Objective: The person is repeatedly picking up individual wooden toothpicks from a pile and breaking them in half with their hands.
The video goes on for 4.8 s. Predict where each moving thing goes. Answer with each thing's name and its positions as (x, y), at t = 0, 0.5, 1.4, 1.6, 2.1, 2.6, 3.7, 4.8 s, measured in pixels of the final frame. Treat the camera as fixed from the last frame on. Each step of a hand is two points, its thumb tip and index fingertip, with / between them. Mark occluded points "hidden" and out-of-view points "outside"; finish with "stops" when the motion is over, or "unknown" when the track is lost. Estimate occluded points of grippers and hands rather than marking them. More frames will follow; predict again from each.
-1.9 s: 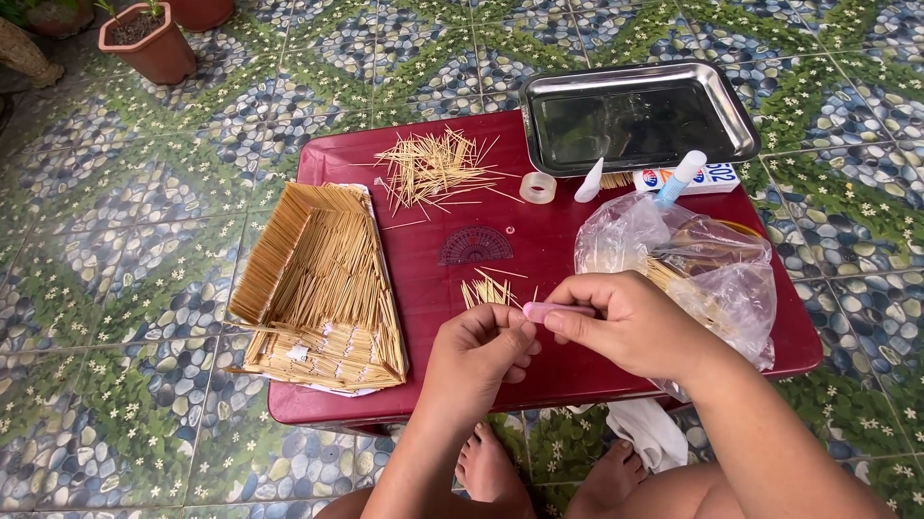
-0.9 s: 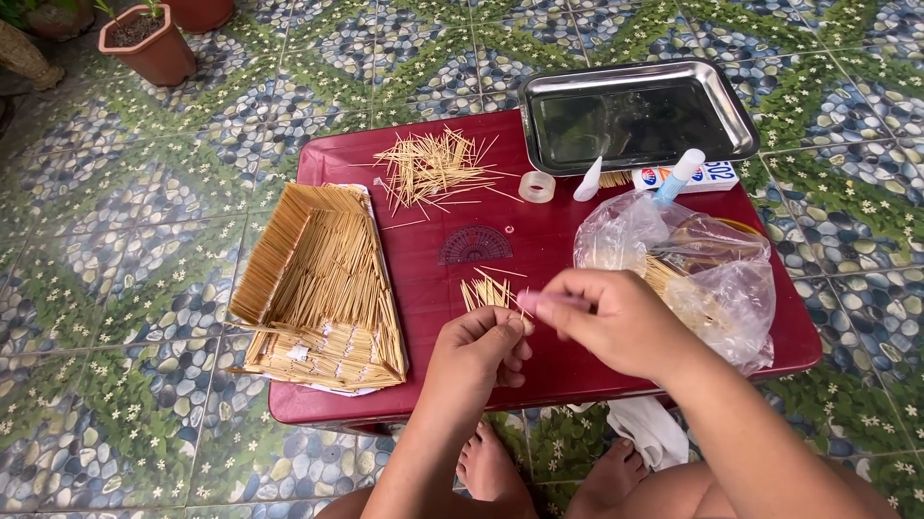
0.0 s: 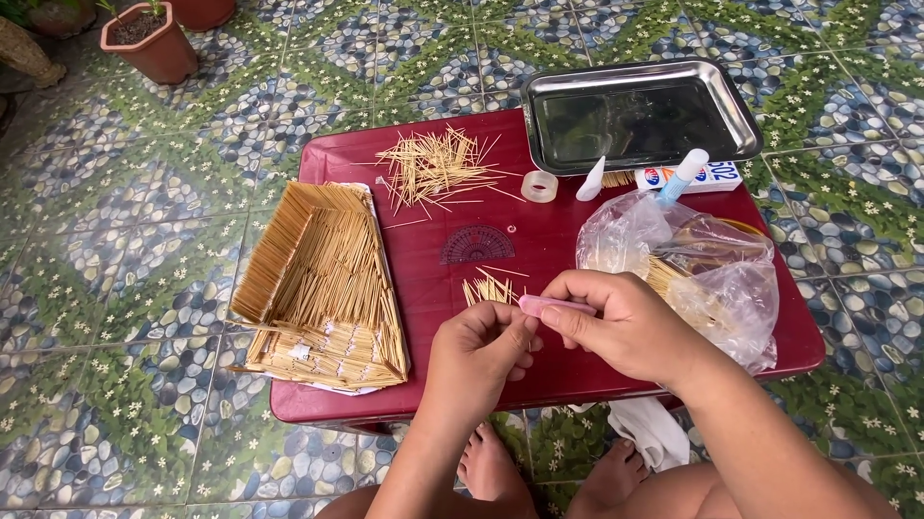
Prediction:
pink nail clipper: (550, 307) (557, 309) (600, 258) (630, 232) (679, 262) (687, 256) (568, 289) (576, 277)
left hand: (533, 321)/(534, 329) (531, 323)/(540, 338) (500, 316)/(507, 322) (485, 311)/(482, 307) (501, 311)/(508, 310) (502, 313)/(509, 313) (537, 318)/(531, 322) (524, 327)/(542, 339)
right hand: (534, 307)/(531, 319) (537, 311)/(542, 336) (587, 263)/(584, 263) (621, 243)/(619, 230) (665, 275)/(677, 281) (678, 256)/(704, 293) (565, 300)/(550, 304) (560, 271)/(564, 303)

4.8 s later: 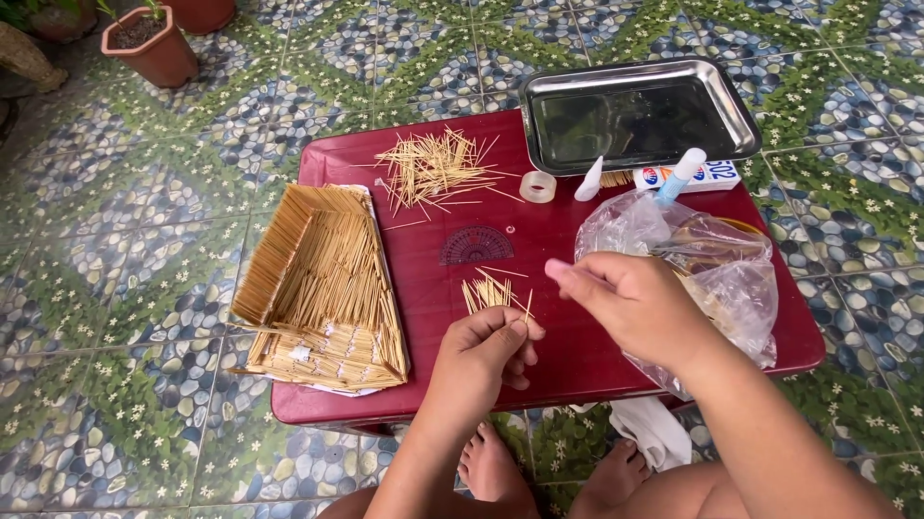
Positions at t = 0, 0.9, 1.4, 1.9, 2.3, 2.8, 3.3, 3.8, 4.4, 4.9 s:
pink nail clipper: (572, 275) (540, 304) (551, 297) (560, 287) (565, 276) (552, 311) stops
left hand: (521, 326)/(539, 338) (511, 314)/(517, 324) (517, 318)/(517, 324) (532, 328)/(534, 335) (527, 323)/(532, 334) (528, 326)/(533, 341) (518, 316)/(522, 324) (522, 316)/(525, 327) stops
right hand: (555, 269)/(561, 302) (534, 305)/(531, 331) (548, 297)/(547, 323) (541, 289)/(541, 317) (546, 273)/(563, 312) (530, 314)/(566, 346) (532, 360)/(522, 280) (532, 358)/(523, 286) (536, 352)/(525, 284) (552, 306)/(546, 338)

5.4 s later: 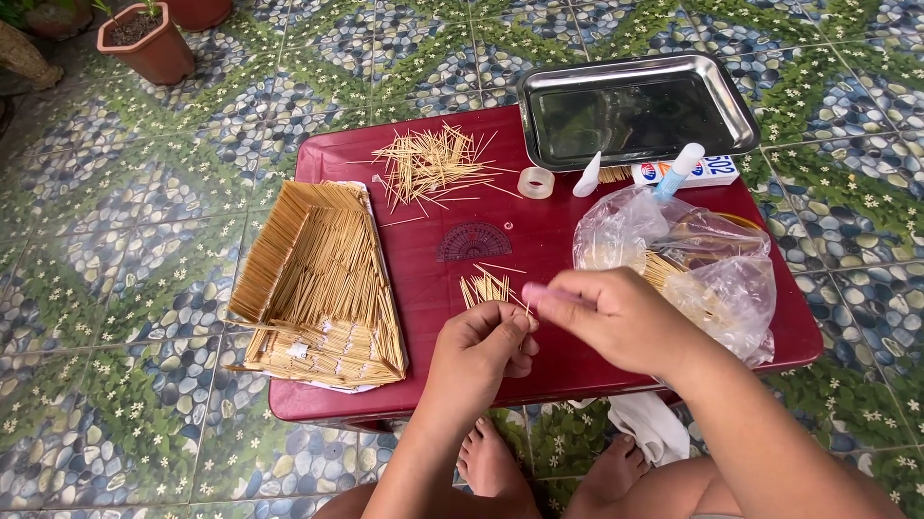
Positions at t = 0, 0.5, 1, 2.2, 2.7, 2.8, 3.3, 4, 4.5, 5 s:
pink nail clipper: (550, 297) (564, 280) (563, 292) (559, 300) (573, 265) (602, 245) (672, 251) (698, 219) (575, 279) (556, 297)
wooden toothpick: hidden hidden hidden hidden hidden hidden hidden (667, 225) (541, 298) (524, 316)
left hand: (524, 320)/(534, 332) (522, 317)/(533, 332) (520, 318)/(523, 324) (529, 326)/(537, 336) (517, 322)/(527, 330) (497, 315)/(505, 319) (488, 307)/(489, 304) (496, 305)/(504, 303) (530, 306)/(529, 299) (515, 307)/(518, 309)
right hand: (534, 294)/(529, 318) (552, 284)/(540, 306) (534, 304)/(531, 320) (540, 296)/(537, 320) (555, 270)/(557, 279) (588, 257)/(585, 267) (669, 269)/(678, 275) (684, 234)/(693, 259) (542, 295)/(541, 301) (522, 312)/(534, 326)

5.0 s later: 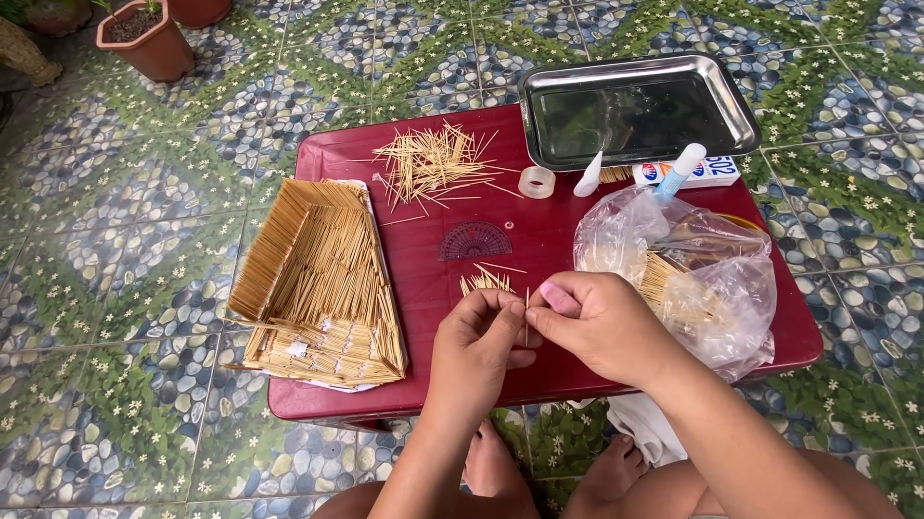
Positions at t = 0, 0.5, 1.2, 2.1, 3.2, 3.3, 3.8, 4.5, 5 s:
pink nail clipper: (559, 297) (564, 278) (552, 305) (565, 273) (553, 308) (549, 315) (554, 289) (566, 271) (561, 312)
left hand: (517, 306)/(520, 309) (526, 308)/(524, 306) (537, 314)/(531, 320) (527, 318)/(535, 325) (535, 320)/(530, 328) (531, 327)/(526, 331) (524, 333)/(534, 334) (520, 330)/(532, 333) (522, 321)/(532, 326)
right hand: (525, 312)/(537, 326) (570, 281)/(554, 284) (531, 306)/(527, 314) (547, 275)/(546, 280) (537, 312)/(535, 322) (532, 320)/(534, 329) (538, 292)/(537, 299) (550, 280)/(548, 275) (531, 364)/(522, 277)

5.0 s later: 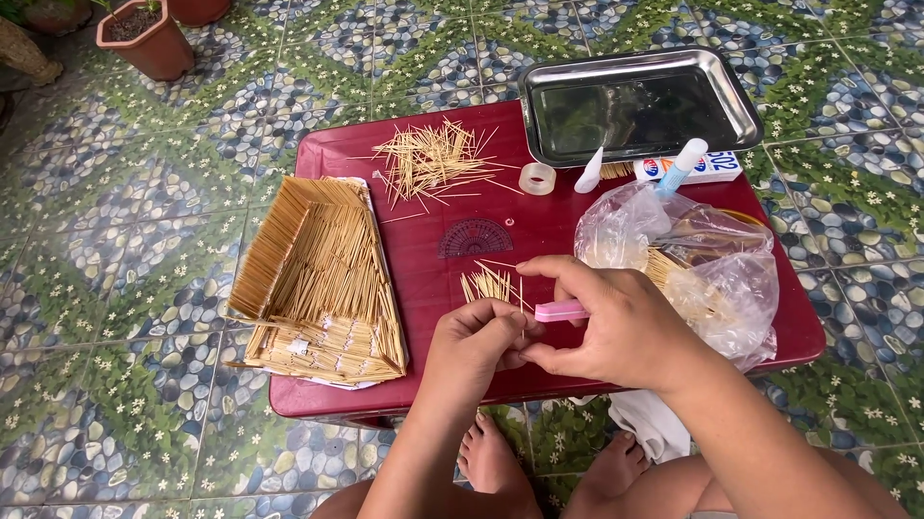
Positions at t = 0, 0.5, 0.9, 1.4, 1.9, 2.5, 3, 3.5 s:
pink nail clipper: (562, 310) (560, 315) (569, 308) (563, 289) (577, 276) (577, 273) (580, 271) (567, 288)
wooden toothpick: (521, 307) (527, 315) (521, 298) (503, 289) (525, 253) (527, 254) (525, 256) (500, 295)
left hand: (523, 319)/(533, 323) (526, 319)/(527, 322) (517, 310)/(516, 313) (508, 293)/(506, 295) (492, 290)/(506, 285) (491, 290)/(509, 288) (491, 291)/(507, 289) (511, 293)/(504, 280)
right hand: (532, 361)/(523, 275) (541, 355)/(526, 284) (533, 346)/(535, 287) (523, 307)/(521, 300) (538, 284)/(540, 286) (541, 279)/(542, 285) (543, 278)/(539, 287) (525, 301)/(524, 299)

